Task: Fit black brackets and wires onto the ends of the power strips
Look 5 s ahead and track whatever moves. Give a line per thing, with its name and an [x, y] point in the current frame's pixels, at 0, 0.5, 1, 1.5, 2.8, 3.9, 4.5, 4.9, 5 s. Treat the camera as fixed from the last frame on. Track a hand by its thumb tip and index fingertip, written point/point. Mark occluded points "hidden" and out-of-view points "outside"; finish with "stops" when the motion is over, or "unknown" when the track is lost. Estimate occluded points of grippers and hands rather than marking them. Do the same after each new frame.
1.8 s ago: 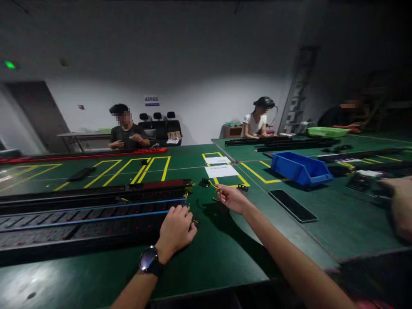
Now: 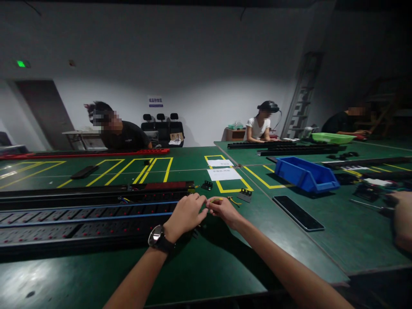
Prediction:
short yellow-green wire: [209, 203] [205, 200] [189, 204] [191, 207] [193, 208] stops
left hand: [206, 209]/[206, 206] [205, 205]/[205, 205] [188, 200]/[187, 202] [190, 203]/[188, 204] [191, 206]/[191, 208] stops
right hand: [205, 205]/[207, 206] [206, 202]/[204, 200] [211, 194]/[209, 202] [212, 194]/[209, 205] [210, 196]/[206, 210] [226, 191]/[228, 200] [224, 204]/[224, 204] [221, 205]/[224, 206] [219, 203]/[223, 205]

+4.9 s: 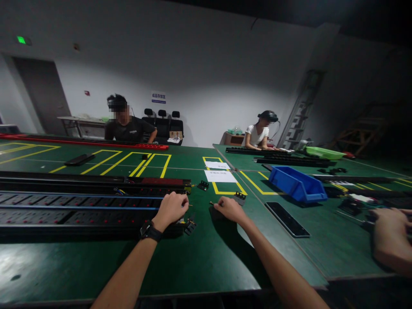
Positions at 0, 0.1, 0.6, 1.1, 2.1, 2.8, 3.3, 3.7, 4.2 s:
black plastic end bracket: [217, 212] [215, 211] [205, 204] [193, 211] [190, 211] stops
left hand: [187, 203]/[186, 205] [187, 202]/[186, 205] [186, 203]/[185, 205] [186, 203]/[186, 205] [186, 203]/[186, 205] [181, 196]/[184, 196] [183, 197]/[180, 203] stops
right hand: [215, 205]/[218, 207] [214, 203]/[217, 206] [210, 200]/[212, 203] [200, 208]/[201, 211] [200, 215]/[191, 204] [200, 209]/[195, 202] [212, 197]/[211, 196] stops

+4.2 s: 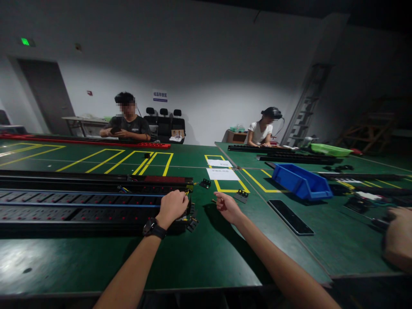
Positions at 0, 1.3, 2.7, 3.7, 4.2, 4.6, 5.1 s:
short yellow-green wire: [214, 202] [211, 196] hidden hidden hidden hidden [197, 186]
left hand: [187, 196]/[183, 202] [193, 194]/[191, 199] [182, 190]/[183, 190] [187, 177]/[187, 180] [191, 181]/[190, 182] [184, 187]/[183, 187] [182, 189]/[182, 190]
right hand: [215, 193]/[216, 194] [212, 197]/[211, 199] [201, 208]/[201, 211] unknown

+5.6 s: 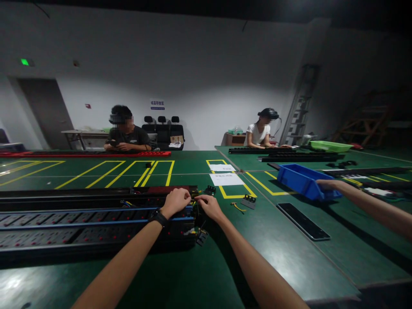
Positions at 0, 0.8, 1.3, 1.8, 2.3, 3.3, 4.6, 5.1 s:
black plastic end bracket: [249, 202] [249, 202] [249, 202] [249, 202] [249, 202] [249, 202] [248, 197] [226, 188]
right hand: [199, 200]/[193, 199] [200, 204]/[192, 199] [202, 207]/[191, 199] [201, 206]/[192, 200] [203, 207]/[192, 199] [202, 207]/[191, 199] [250, 196]/[249, 191] [232, 186]/[231, 185]

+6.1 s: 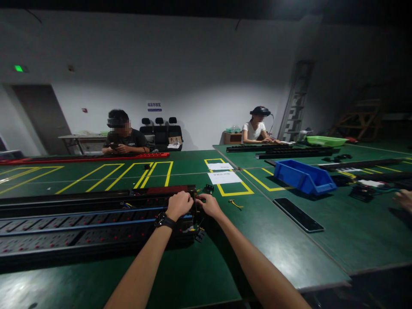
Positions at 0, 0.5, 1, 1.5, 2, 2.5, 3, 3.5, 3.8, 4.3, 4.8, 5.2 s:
short yellow-green wire: [236, 204] [236, 204] [236, 204] [236, 204] [236, 204] [236, 204] [236, 204] [236, 204] [232, 202] [227, 199] [215, 194] [213, 194]
right hand: [196, 201]/[195, 200] [195, 200]/[191, 198] [194, 200]/[191, 198] [196, 200]/[193, 199] [195, 201]/[193, 199] [194, 201]/[192, 200] [197, 200]/[195, 197] [215, 192]/[213, 189] [230, 199]/[235, 198] [228, 200]/[230, 200] [216, 189]/[216, 189] [215, 190]/[215, 190]

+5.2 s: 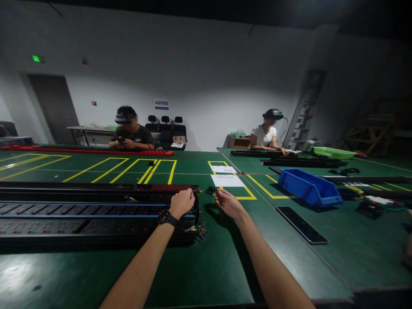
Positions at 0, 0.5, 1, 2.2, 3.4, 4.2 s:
short yellow-green wire: [217, 196] [218, 195] [200, 192] hidden hidden hidden
right hand: [218, 191]/[218, 191] [218, 193]/[218, 190] [202, 192]/[202, 191] [216, 189]/[214, 183] [209, 191]/[208, 194] [203, 194]/[203, 193]

